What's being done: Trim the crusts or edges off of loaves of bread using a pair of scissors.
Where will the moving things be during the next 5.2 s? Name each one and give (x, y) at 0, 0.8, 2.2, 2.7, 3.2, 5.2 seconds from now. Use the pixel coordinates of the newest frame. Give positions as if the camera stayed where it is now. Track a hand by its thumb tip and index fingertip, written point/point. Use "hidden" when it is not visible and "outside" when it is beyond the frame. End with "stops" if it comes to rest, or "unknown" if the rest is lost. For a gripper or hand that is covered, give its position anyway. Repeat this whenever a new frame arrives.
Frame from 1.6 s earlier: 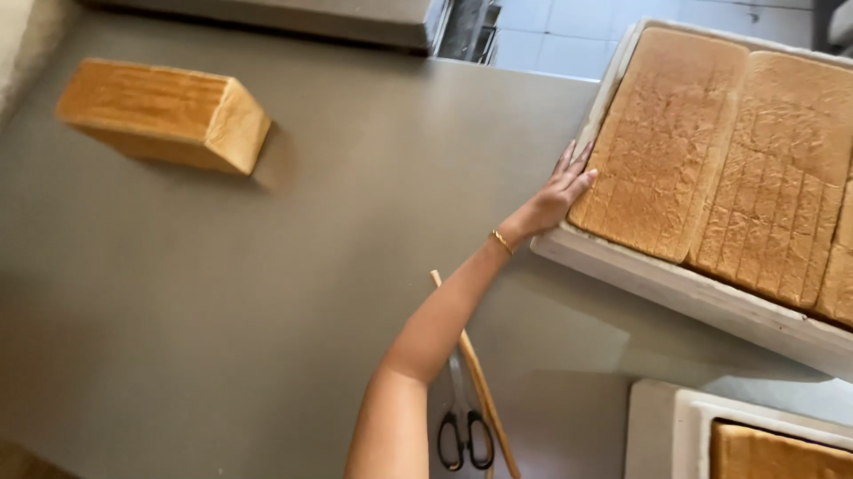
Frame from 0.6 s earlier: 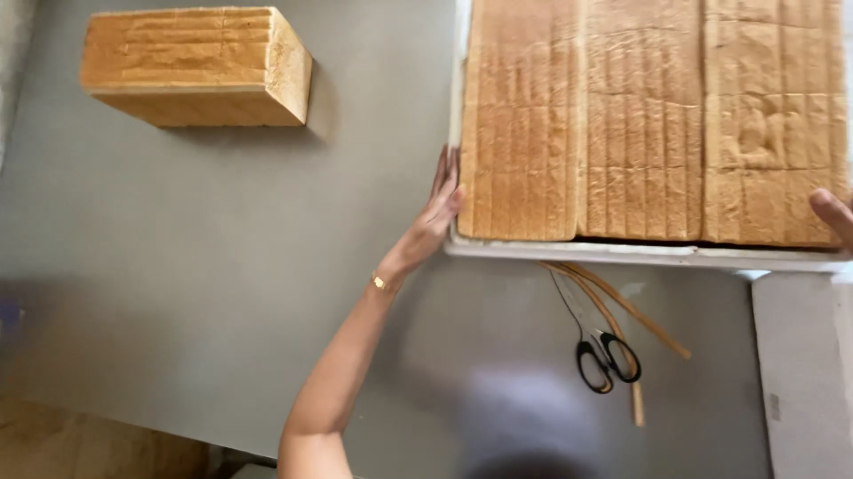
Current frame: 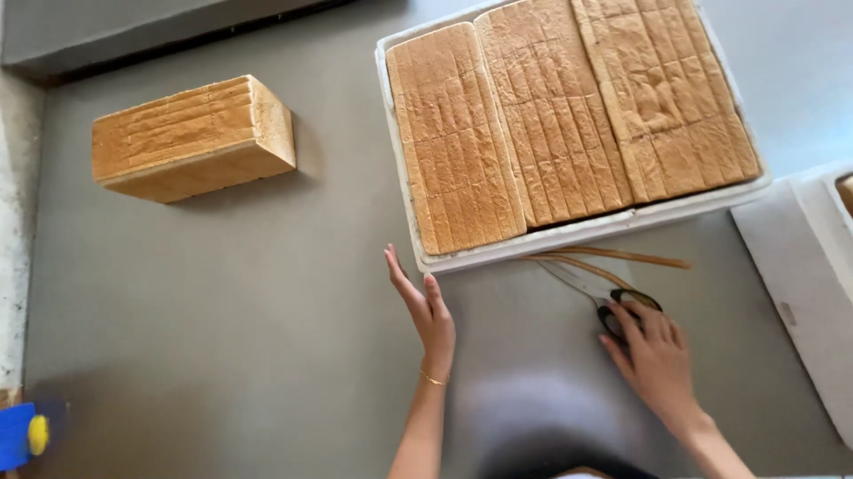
loaf of bread: (453, 140) (453, 140) (464, 150) (454, 154) (453, 150) (556, 412)
black-handled scissors: (602, 301) (724, 396) stops
left hand: (427, 273)/(388, 249) (502, 285)/(461, 269) (427, 152)/(403, 144) (513, 235)/(487, 165) (499, 237)/(522, 206) unknown
right hand: (607, 331)/(617, 297) (658, 246)/(671, 210) (510, 128)/(511, 91) (455, 72)/(448, 48) (406, 62)/(427, 55) (498, 265)/(518, 260)

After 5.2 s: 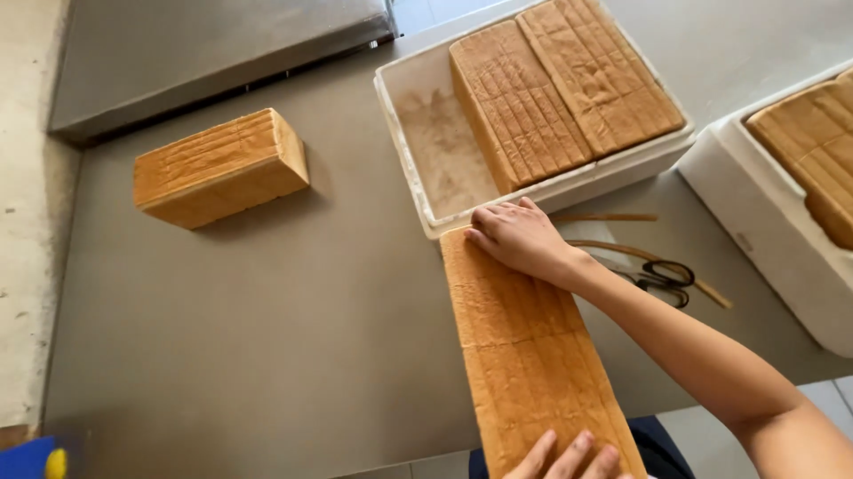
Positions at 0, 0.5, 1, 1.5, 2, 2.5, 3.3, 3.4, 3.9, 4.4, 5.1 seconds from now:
white foam box of loaves: (526, 117) (526, 117) (533, 123) (523, 80) (499, 95) stops
loaf of bread: (533, 366) (518, 348) (514, 341) (514, 341) (514, 341) (517, 337) (524, 354) (519, 358) (524, 374) (525, 369) (531, 357)
black-handled scissors: (642, 277) (642, 277) (642, 277) (642, 277) (632, 294) (642, 285) (667, 282) (636, 248) (638, 275) (801, 267) (700, 315)
bunch of crust strips: (620, 239) (620, 239) (620, 239) (620, 239) (620, 239) (620, 239) (620, 239) (620, 239) (607, 270) (688, 227) (638, 302)
right hand: (469, 232)/(487, 231) (474, 252)/(476, 233) (640, 179)/(679, 168) (601, 142)/(650, 134) (602, 310)/(610, 263) (655, 319)/(667, 284) (656, 318)/(656, 301) (620, 281)/(634, 263) (627, 278)/(645, 262) (700, 250)/(725, 240) (662, 324)/(695, 325)

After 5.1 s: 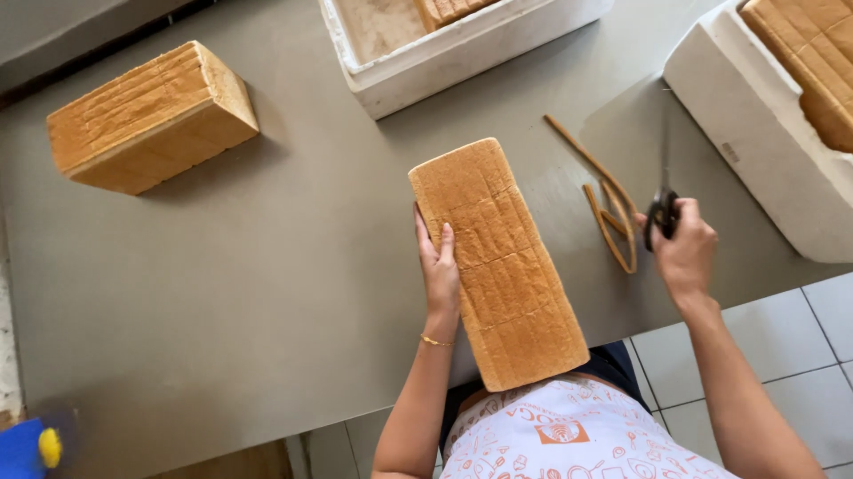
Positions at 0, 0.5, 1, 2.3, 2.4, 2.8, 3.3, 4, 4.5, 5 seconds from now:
loaf of bread: (497, 263) (527, 232) (517, 230) (517, 231) (520, 233) (519, 236) (523, 234) (521, 235) (521, 239) (521, 246)
black-handled scissors: (664, 193) (653, 349) (651, 339) (638, 327) (637, 324) (630, 313) (621, 285) (608, 263) (599, 250) (591, 254)
left hand: (447, 228)/(419, 203) (479, 144)/(454, 111) (491, 112)/(464, 145) (488, 110)/(470, 147) (488, 110)/(471, 146) (490, 109)/(472, 145) (494, 106)/(470, 143) (492, 107)/(472, 143) (491, 110)/(471, 147) (493, 110)/(472, 151)
right hand: (633, 221)/(666, 218) (647, 374)/(651, 367) (637, 380)/(679, 373) (628, 361)/(666, 364) (625, 355)/(661, 358) (617, 343)/(657, 351) (606, 317)/(644, 327) (591, 299)/(631, 299) (583, 285)/(624, 288) (577, 283)/(617, 285)

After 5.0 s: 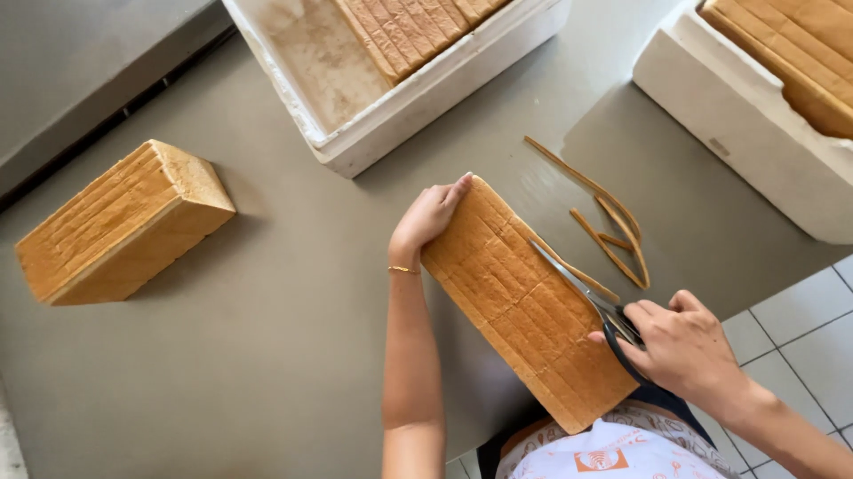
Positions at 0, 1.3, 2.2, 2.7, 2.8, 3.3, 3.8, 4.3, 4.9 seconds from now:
black-handled scissors: (602, 309) (576, 284) (560, 272) (557, 261) (552, 256) (549, 249) (540, 243) (527, 233) (523, 220)
left hand: (466, 176)/(455, 215) (463, 179)/(475, 181) (461, 183)/(474, 184) (446, 172)/(465, 198) (446, 171)/(463, 198) (443, 169)/(463, 190) (441, 167)/(465, 201) stops
right hand: (594, 340)/(638, 331) (566, 313)/(609, 307) (559, 298)/(594, 295) (552, 284)/(586, 281) (546, 279)/(580, 276) (544, 274)/(578, 270) (537, 265)/(572, 264) (521, 255)/(559, 255) (522, 243)/(553, 240)

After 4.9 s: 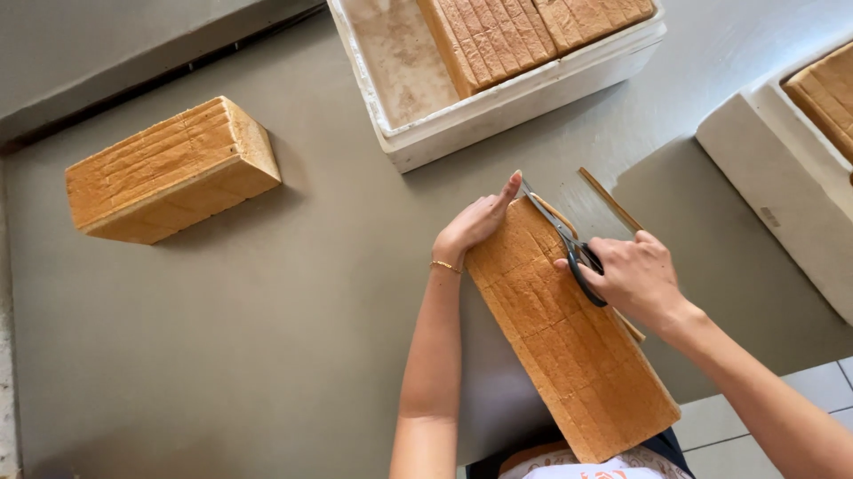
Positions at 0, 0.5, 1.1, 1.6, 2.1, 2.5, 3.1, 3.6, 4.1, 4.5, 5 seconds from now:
loaf of bread: (570, 330) (560, 330) (499, 346) (480, 354) (555, 321) (583, 313) (560, 294) (560, 296) (560, 299) (559, 301) (557, 305)
black-handled scissors: (570, 243) (596, 251) (676, 323) (584, 307) (686, 308) (714, 414) (687, 421) (691, 433) (691, 424) (684, 413) (674, 408)
left hand: (514, 175)/(518, 217) (520, 195)/(518, 214) (400, 310)/(395, 285) (384, 418)/(383, 399) (502, 400)/(479, 356) (555, 352)/(504, 321) (559, 190)/(523, 163) (560, 190)/(526, 177) stops
right hand: (567, 265)/(596, 269) (588, 264)/(616, 280) (688, 335)/(677, 371) (567, 330)/(546, 335) (662, 334)/(658, 333) (702, 442)/(707, 459) (680, 473)/(724, 455) (694, 478)/outside (686, 467)/(726, 471) (681, 456)/(716, 459) (668, 443)/(698, 451)

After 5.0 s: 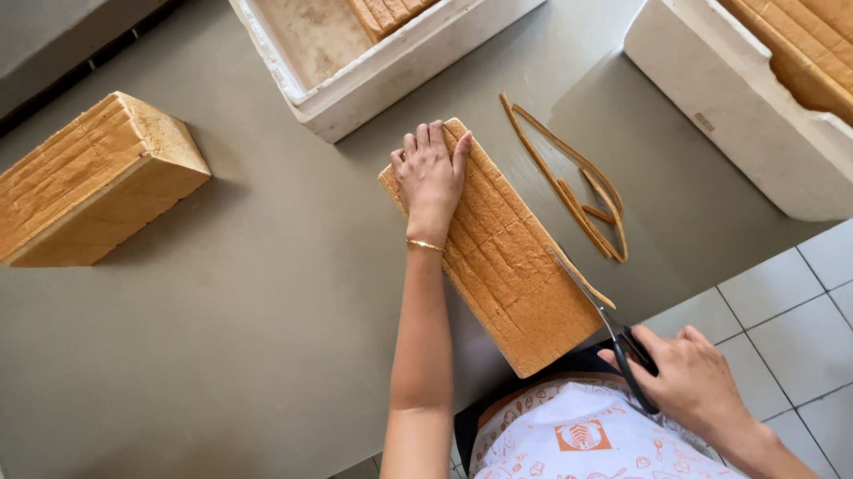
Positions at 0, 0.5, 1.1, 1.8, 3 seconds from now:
black-handled scissors: (614, 329) (607, 317) (600, 308) (584, 300) (562, 264)
right hand: (608, 362)/(640, 364) (599, 352)/(643, 350) (594, 343)/(630, 338) (575, 325)/(623, 328) (545, 295)/(594, 299)

